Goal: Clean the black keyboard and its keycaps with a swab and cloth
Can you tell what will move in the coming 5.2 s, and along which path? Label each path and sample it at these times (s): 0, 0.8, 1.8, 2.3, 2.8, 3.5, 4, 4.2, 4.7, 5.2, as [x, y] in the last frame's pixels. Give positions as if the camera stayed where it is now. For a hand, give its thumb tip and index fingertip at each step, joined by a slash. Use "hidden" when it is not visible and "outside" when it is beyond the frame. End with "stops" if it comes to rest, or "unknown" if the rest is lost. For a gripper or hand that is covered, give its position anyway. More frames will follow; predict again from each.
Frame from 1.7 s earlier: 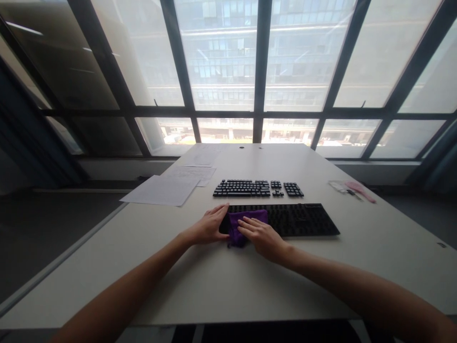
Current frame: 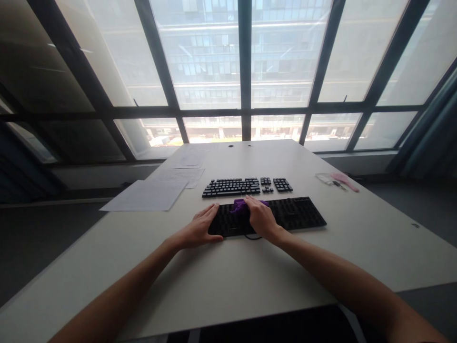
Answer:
purple cleaning cloth: [247, 207] [247, 207] [223, 214] [249, 208] [241, 207] [244, 216] [255, 217] [264, 214] [246, 209] [250, 206]
left hand: [221, 238]/[220, 205] [222, 238]/[220, 205] [211, 243]/[212, 202] [211, 241]/[211, 203] [225, 243]/[226, 205] unknown
right hand: [252, 209]/[243, 199] [246, 214]/[236, 205] [219, 220]/[208, 211] [259, 213]/[244, 211] [237, 215]/[232, 209] [244, 226]/[236, 220] [264, 228]/[251, 221] [273, 223]/[261, 219] [242, 215]/[232, 209] [261, 210]/[248, 203]

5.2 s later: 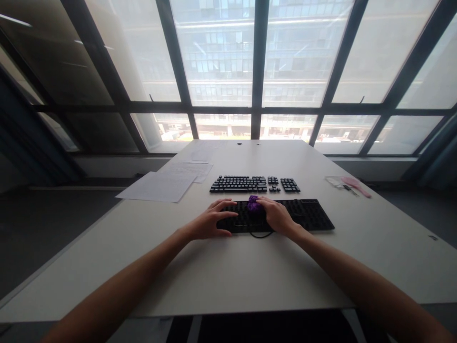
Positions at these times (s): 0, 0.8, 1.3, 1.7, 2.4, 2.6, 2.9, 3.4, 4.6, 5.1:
purple cleaning cloth: [256, 204] [255, 203] [267, 195] [259, 206] [270, 206] [274, 211] [285, 218] [266, 219] [292, 191] [297, 203]
right hand: [267, 209]/[254, 200] [265, 207]/[252, 198] [277, 203]/[266, 193] [266, 216]/[249, 205] [275, 218]/[257, 205] [283, 226]/[262, 214] [296, 225]/[277, 211] [273, 236]/[251, 222] [303, 198]/[291, 187] [313, 210]/[296, 199]

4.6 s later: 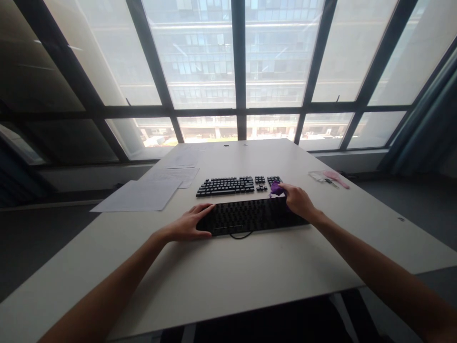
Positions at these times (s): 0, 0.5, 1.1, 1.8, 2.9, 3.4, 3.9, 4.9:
purple cleaning cloth: [278, 190] [283, 201] [272, 215] [288, 203] [307, 209] [297, 209] [280, 201] [284, 202]
right hand: [288, 195]/[276, 186] [298, 205]/[282, 197] [283, 228]/[262, 220] [295, 206]/[280, 198] [318, 214]/[305, 206] [299, 218]/[284, 208] [285, 198]/[278, 193] [295, 205]/[285, 200]

